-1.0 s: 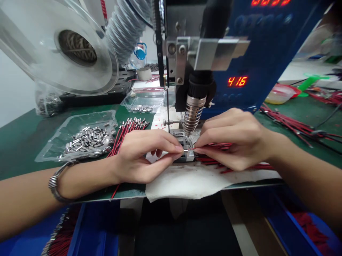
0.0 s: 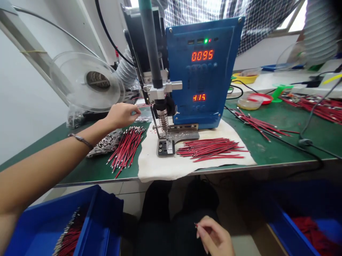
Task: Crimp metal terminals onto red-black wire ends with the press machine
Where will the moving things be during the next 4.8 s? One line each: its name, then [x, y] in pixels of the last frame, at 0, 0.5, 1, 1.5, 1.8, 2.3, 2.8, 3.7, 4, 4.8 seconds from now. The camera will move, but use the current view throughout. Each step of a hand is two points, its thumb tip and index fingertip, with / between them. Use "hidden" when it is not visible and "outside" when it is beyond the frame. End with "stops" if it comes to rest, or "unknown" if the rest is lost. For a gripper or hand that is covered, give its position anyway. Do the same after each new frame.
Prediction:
left hand: [139, 115]/[140, 116] [113, 128]/[112, 127] [118, 139]/[113, 138] [121, 140]/[116, 140] [122, 136]/[118, 133] [119, 137]/[115, 138] [118, 139]/[115, 137] [120, 137]/[112, 141] [119, 138]/[116, 136] [114, 137]/[115, 137]
right hand: [199, 227]/[194, 233] [252, 179]/[248, 170] [240, 127]/[240, 119] [226, 145]/[225, 130] [226, 147]/[223, 135] [225, 147]/[222, 135] [226, 147]/[223, 136] [225, 146]/[223, 136] [225, 146]/[224, 135] [226, 144]/[225, 133]

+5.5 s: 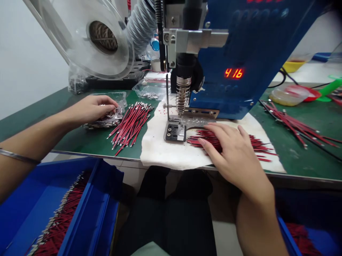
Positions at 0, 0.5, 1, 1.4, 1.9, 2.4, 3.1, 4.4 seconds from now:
right hand: [203, 140]/[204, 128] [207, 139]/[204, 132] [209, 139]/[205, 133] [207, 139]/[207, 132] [215, 139]/[207, 131] [215, 139]/[208, 134] [213, 138]/[208, 137] [211, 139]/[209, 138]

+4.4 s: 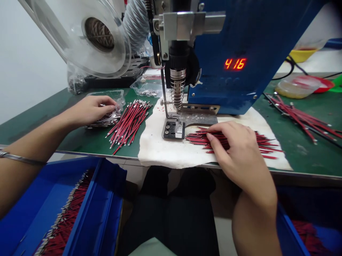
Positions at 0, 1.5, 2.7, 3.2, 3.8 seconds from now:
left hand: [117, 108]/[117, 110] [116, 108]/[117, 110] [105, 98]/[108, 96] [141, 124]/[146, 119] [165, 135]/[170, 136]
right hand: [210, 136]/[208, 134] [213, 136]/[204, 132] [212, 137]/[201, 132] [213, 136]/[202, 130] [212, 131]/[197, 120]

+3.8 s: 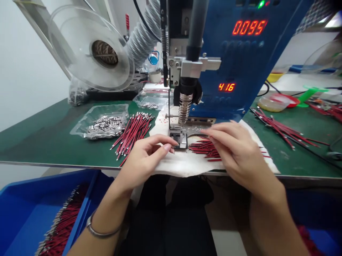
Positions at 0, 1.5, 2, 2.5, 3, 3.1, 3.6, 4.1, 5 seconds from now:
red-black wire: hidden [223, 155] [228, 158] [226, 154] [218, 149] [215, 150] [199, 133] [189, 130] [185, 130]
right hand: [213, 141]/[200, 132] [226, 158]/[229, 159] [235, 161]/[234, 163] [229, 155]/[231, 158] [219, 149]/[226, 154] [218, 149]/[224, 153] [201, 135]/[207, 139] [191, 131]/[195, 136] [184, 129]/[193, 135]

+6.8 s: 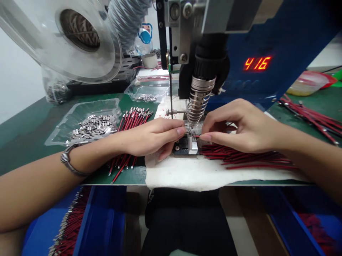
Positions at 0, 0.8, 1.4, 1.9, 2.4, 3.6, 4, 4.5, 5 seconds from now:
left hand: [190, 131]/[175, 145] [191, 131]/[178, 145] [191, 131]/[181, 144] [190, 131]/[180, 143] [188, 133]/[182, 143] [189, 132]/[182, 146] [190, 132]/[185, 144] [189, 132]/[181, 145] [190, 133]/[182, 146]
right hand: [202, 139]/[206, 144] [197, 136]/[201, 139] stops

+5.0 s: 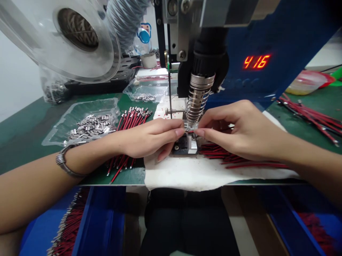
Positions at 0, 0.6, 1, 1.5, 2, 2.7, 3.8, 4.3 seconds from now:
left hand: [189, 132]/[181, 146] [188, 133]/[180, 146] [188, 134]/[175, 147] [187, 136]/[174, 149] [188, 142]/[173, 152] [186, 141]/[173, 154] [189, 134]/[174, 150] [188, 132]/[180, 148]
right hand: [196, 134]/[199, 138] [197, 137]/[201, 142] [198, 137]/[201, 143] [199, 136]/[203, 143] [200, 141]/[202, 147] [198, 137]/[204, 145] stops

